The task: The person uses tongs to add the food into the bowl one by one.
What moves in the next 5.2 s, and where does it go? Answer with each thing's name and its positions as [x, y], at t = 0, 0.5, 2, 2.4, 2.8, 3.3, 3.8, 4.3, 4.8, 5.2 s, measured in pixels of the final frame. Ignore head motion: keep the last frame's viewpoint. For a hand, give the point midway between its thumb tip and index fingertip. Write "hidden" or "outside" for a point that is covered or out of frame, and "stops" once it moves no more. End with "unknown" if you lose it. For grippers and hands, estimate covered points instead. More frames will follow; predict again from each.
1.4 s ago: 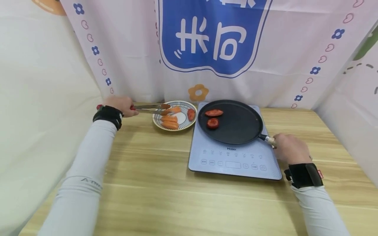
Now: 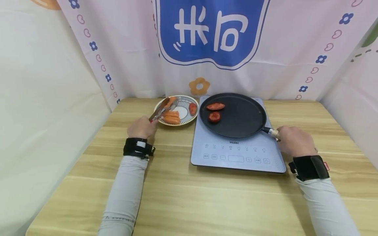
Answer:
metal tongs with red handle: [158, 113] [158, 113] [157, 110] [157, 111] [158, 110] [160, 110] [162, 109] [164, 110] [166, 110] [168, 109]
orange salmon strip: [170, 102] [170, 102] [169, 100] [169, 100] [171, 100] [173, 99] [177, 98] [179, 98] [183, 98] [185, 98]

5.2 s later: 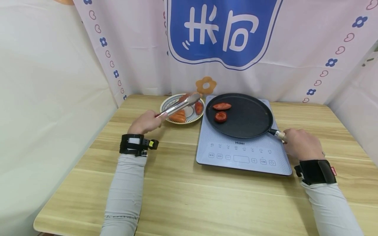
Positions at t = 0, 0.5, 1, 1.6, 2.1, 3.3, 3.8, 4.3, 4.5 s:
metal tongs with red handle: [175, 108] [179, 107] [185, 108] [195, 110] [204, 113] [213, 125] [213, 126] stops
orange salmon strip: [193, 96] [197, 96] [207, 97] [219, 99] [230, 103] [240, 119] [240, 121] [238, 125] [238, 125]
left hand: [158, 120] [161, 120] [168, 121] [180, 118] [183, 126] [191, 134] [191, 136] [192, 140] [192, 139]

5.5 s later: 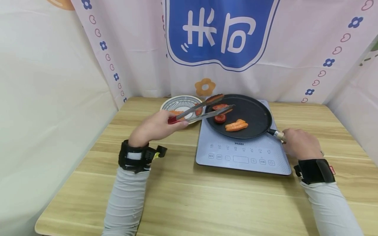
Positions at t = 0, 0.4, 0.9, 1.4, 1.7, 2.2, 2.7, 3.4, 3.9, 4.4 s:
metal tongs with red handle: [197, 112] [188, 109] [180, 108] [175, 109] [174, 111] [177, 116] [180, 116] stops
red chicken wing: [198, 111] [198, 111] [198, 111] [198, 111] [198, 111] [198, 111] [198, 111] [192, 107] stops
left hand: [181, 123] [172, 124] [164, 122] [159, 122] [158, 124] [165, 125] [169, 125] [167, 132] [171, 130] [170, 130]

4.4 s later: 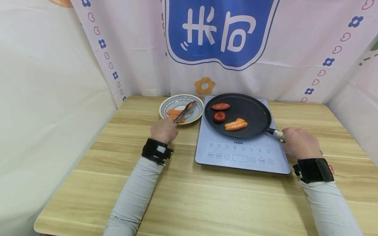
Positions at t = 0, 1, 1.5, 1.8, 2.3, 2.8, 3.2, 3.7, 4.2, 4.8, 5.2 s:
metal tongs with red handle: [181, 115] [179, 115] [178, 115] [178, 114] [178, 113] [177, 111] [176, 109] [177, 107] [179, 105] [182, 102] [184, 103]
red chicken wing: [191, 106] [191, 105] [192, 105] [192, 103] [192, 102] [192, 98] [192, 95] [193, 92] [196, 90] [200, 88] [203, 87]
left hand: [170, 129] [164, 128] [164, 127] [163, 126] [162, 126] [162, 124] [162, 123] [162, 121] [163, 120] [164, 118] [166, 118]

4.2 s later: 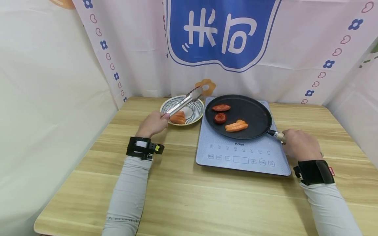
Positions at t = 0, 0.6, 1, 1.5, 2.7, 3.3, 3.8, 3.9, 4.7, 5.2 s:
metal tongs with red handle: [180, 106] [183, 103] [185, 104] [189, 103] [207, 111] [213, 116] [216, 121] stops
red chicken wing: [197, 91] [201, 89] [205, 88] [209, 88] [230, 99] [237, 107] [239, 114] stops
left hand: [164, 121] [165, 119] [167, 118] [171, 118] [187, 124] [193, 127] [198, 128] [198, 129] [201, 134] [201, 134]

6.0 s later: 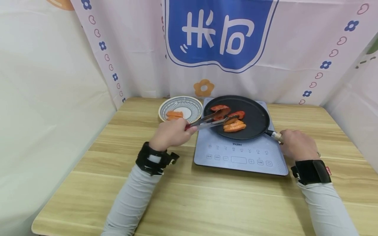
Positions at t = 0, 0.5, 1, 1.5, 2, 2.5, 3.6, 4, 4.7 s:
metal tongs with red handle: [206, 122] [196, 113] [180, 108] [172, 111] [162, 110] [146, 105] [155, 105] [160, 108] [161, 113]
orange salmon strip: [175, 114] [175, 114] [175, 114] [175, 114] [175, 114] [175, 114] [181, 112] [182, 111] [184, 109]
left hand: [186, 133] [179, 125] [163, 122] [157, 124] [144, 121] [129, 110] [138, 107] [146, 113] [144, 120]

